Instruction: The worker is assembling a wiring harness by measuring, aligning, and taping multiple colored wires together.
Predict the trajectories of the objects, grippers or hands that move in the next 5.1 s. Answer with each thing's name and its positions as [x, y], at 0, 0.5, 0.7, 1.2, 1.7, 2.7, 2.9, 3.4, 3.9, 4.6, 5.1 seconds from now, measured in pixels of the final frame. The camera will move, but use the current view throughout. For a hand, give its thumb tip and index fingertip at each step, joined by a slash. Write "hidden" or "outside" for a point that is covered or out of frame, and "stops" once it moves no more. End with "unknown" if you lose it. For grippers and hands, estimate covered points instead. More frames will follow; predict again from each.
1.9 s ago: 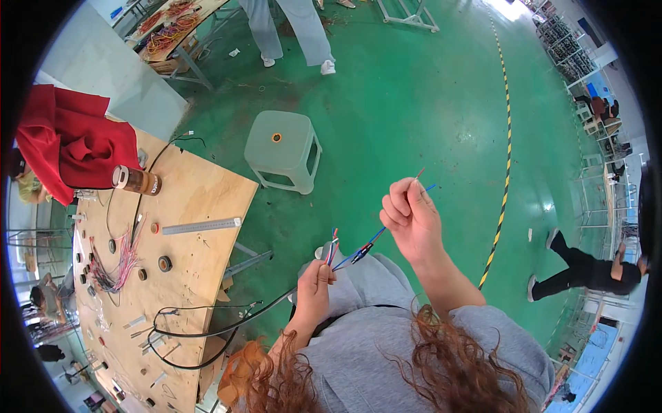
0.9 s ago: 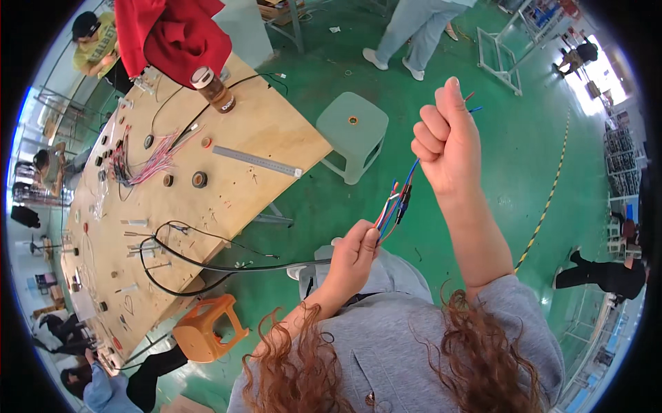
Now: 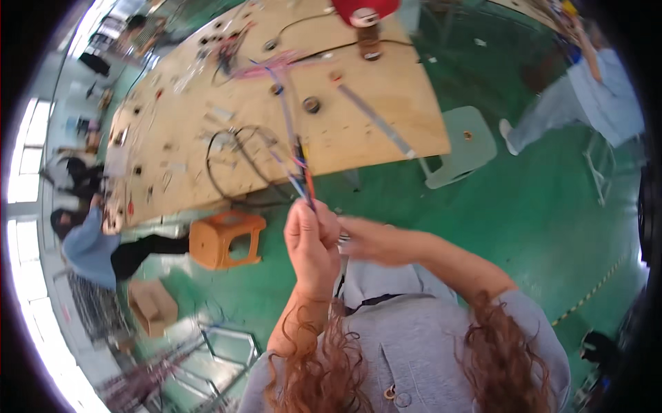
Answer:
black-sleeved wiring harness with colored wires: [308, 198] [276, 297] [291, 287] [279, 262] [265, 205] [244, 291] [244, 311] [227, 311] [224, 322] [236, 321] [236, 317]
pink and white wire pair: hidden hidden hidden hidden [263, 70] [239, 317] [247, 340] [239, 356] [241, 363] [257, 366] hidden
left hand: [301, 207]/[318, 226] [187, 401]/[203, 408] [200, 398]/[215, 403] [196, 316]/[205, 319] [190, 288]/[199, 288] [220, 339]/[226, 333] [222, 347]/[230, 344] [230, 359]/[237, 354] [231, 365]/[238, 355] [241, 365]/[250, 360] [234, 363]/[247, 357]
right hand: [343, 234]/[331, 212] [258, 351]/[260, 339] [263, 363]/[266, 352] [266, 99]/[271, 100] [254, 74]/[257, 73] [226, 312]/[238, 323] [259, 332]/[264, 337] [225, 354]/[228, 352] [218, 358]/[226, 357] [229, 362]/[235, 362] [224, 360]/[232, 357]

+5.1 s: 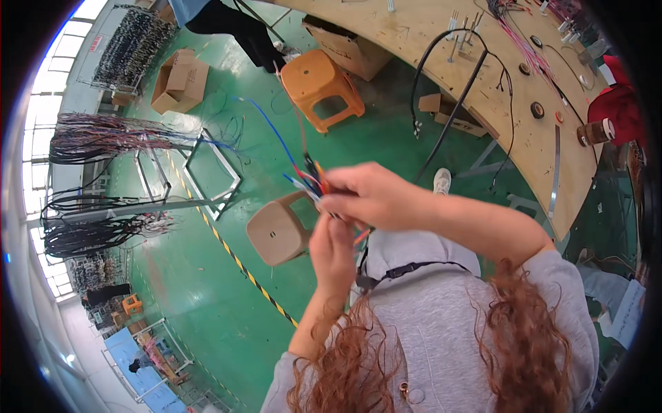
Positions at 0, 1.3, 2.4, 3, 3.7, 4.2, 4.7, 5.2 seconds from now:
black-sleeved wiring harness with colored wires: [422, 173] [354, 225] [474, 176] [504, 140] [515, 140] stops
steel ruler: [556, 170] [556, 170] [555, 164] [572, 166] [594, 227] [585, 226] [582, 222] [577, 220]
pink and white wire pair: hidden [326, 234] [439, 146] [496, 130] hidden hidden hidden hidden
left hand: [329, 213]/[347, 220] [299, 237]/[302, 238] [419, 155]/[422, 174] [483, 133]/[498, 143] [476, 135]/[492, 143] [479, 136]/[494, 142] [486, 140]/[496, 143] [482, 141]/[492, 143]
right hand: [325, 198]/[332, 204] [352, 232]/[377, 236] [543, 182]/[545, 188] [545, 197]/[538, 196] [541, 231]/[528, 236] [536, 227]/[525, 246] [542, 223]/[529, 249] [544, 248]/[531, 247]

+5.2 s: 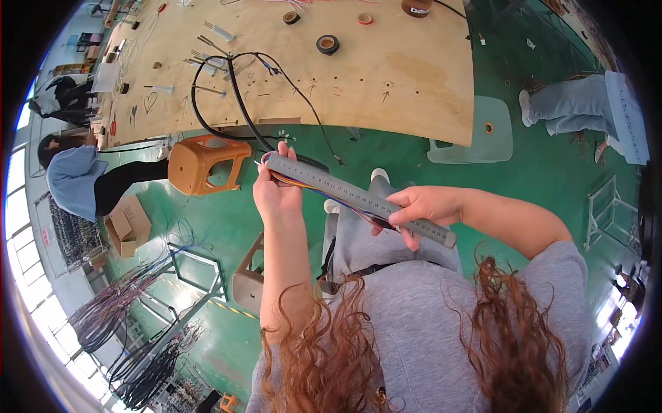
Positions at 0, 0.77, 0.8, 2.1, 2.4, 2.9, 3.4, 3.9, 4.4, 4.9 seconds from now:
black-sleeved wiring harness with colored wires: [265, 147] [268, 149] [269, 149] [294, 187] [283, 196] [238, 179] [232, 179] [256, 169] [275, 182] [282, 212]
steel ruler: [359, 198] [357, 202] [358, 202] [414, 66] [390, 67] [416, 73] stops
black electrical tape roll: [327, 44] [327, 44] [327, 44] [327, 44] [327, 44] [327, 44] [327, 44] [327, 44] [335, 48] [305, 249]
pink and white wire pair: hidden hidden hidden [275, 195] [261, 215] hidden hidden hidden [264, 206] [282, 229]
left hand: [259, 167]/[269, 158] [259, 175]/[272, 161] [259, 176]/[271, 164] [273, 211]/[288, 217] [261, 228]/[273, 237] [241, 225]/[251, 240] [238, 218]/[245, 237] [261, 223]/[269, 234] [258, 225]/[261, 240] [279, 250]/[289, 258]
right hand: [392, 218]/[379, 223] [395, 225]/[381, 227] [395, 225]/[381, 228] [437, 100]/[438, 91] [416, 101]/[418, 88] [246, 229]/[246, 220] [243, 220]/[244, 212] [262, 203]/[260, 199] [344, 57]/[343, 53] [307, 248]/[315, 252]

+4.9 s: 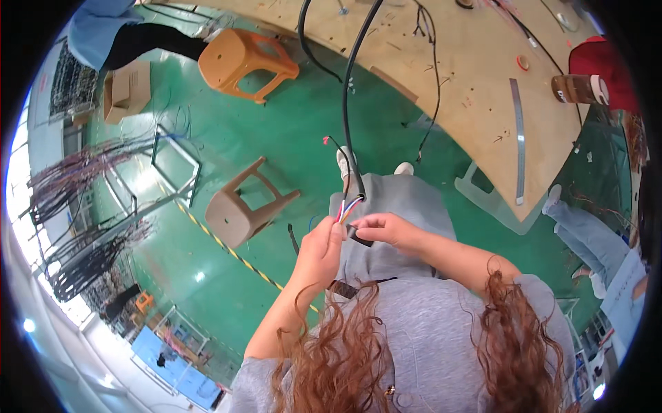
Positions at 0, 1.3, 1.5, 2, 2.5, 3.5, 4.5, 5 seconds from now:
black-sleeved wiring harness with colored wires: [359, 186] [315, 244] [316, 262] [325, 261] [335, 248] [289, 243] [283, 266] [278, 266]
black electrical tape roll: [362, 236] [286, 264] [285, 280] [310, 305] [320, 291] [284, 273] [282, 291] [272, 296]
left hand: [338, 227]/[338, 237] [299, 278]/[306, 282] [296, 289]/[301, 300] [305, 292]/[304, 289] [321, 269]/[324, 274] [273, 284]/[276, 283] [271, 292]/[280, 292] [270, 292]/[274, 293]
right hand: [358, 232]/[360, 238] [315, 291]/[308, 275] [309, 290]/[299, 256] [318, 305]/[309, 292] [319, 286]/[323, 285] [280, 257]/[281, 262] [280, 277]/[282, 280] [271, 285]/[276, 290]

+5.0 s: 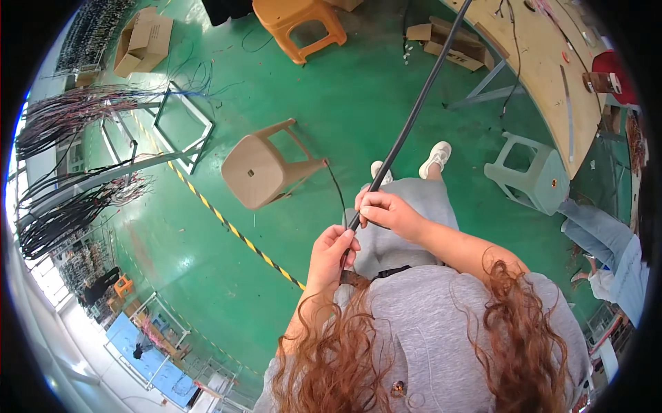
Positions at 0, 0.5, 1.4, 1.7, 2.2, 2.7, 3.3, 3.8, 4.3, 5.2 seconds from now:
black-sleeved wiring harness with colored wires: [372, 189] [368, 197] [364, 206] [365, 202] [387, 165] [399, 169] [381, 214] [413, 236] [420, 234] [407, 235]
black electrical tape roll: [376, 221] [377, 228] [370, 233] [367, 226] [337, 200] [362, 224] [381, 250] [425, 270] [395, 240] [410, 267]
left hand: [347, 231]/[351, 235] [348, 220]/[353, 220] [346, 230]/[349, 229] [352, 221]/[353, 211] [343, 221]/[347, 216] [355, 223]/[349, 209] [369, 231]/[370, 226] [403, 252]/[399, 243] [406, 259]/[403, 257] [404, 256]/[397, 257]
right hand: [364, 213]/[368, 222] [373, 221]/[361, 222] [373, 232]/[350, 218] [369, 228]/[360, 219] [358, 217]/[357, 203] [361, 212]/[368, 208] [383, 242]/[371, 223] [421, 274]/[415, 262] [415, 243]/[418, 234] [411, 270]/[410, 255]

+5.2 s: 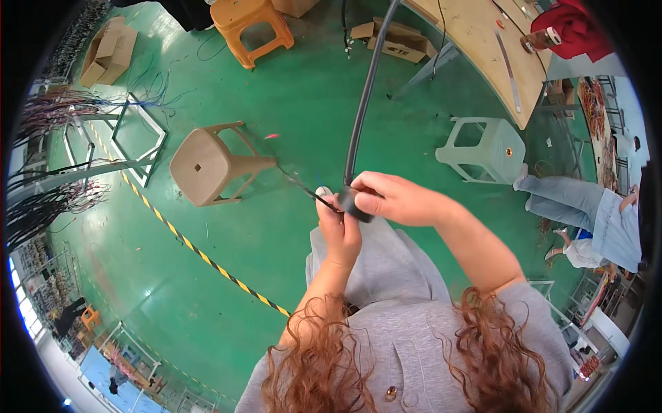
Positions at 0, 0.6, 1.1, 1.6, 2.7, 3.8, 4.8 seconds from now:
black-sleeved wiring harness with colored wires: [350, 176] [357, 182] [367, 187] [365, 182] [381, 144] [376, 137] [388, 141]
black electrical tape roll: [357, 204] [364, 198] [380, 215] [355, 188] [370, 210] [337, 197] [374, 213]
left hand: [351, 201]/[342, 203] [351, 201]/[341, 202] [366, 210]/[357, 207] [350, 191]/[356, 199] [352, 191]/[364, 192] [345, 201]/[356, 191] [364, 194]/[368, 196]
right hand: [357, 202]/[356, 195] [355, 193]/[339, 191] [373, 223]/[372, 203] [367, 190]/[348, 172] [377, 188]/[363, 182] [361, 184]/[358, 181] [378, 186]/[375, 181]

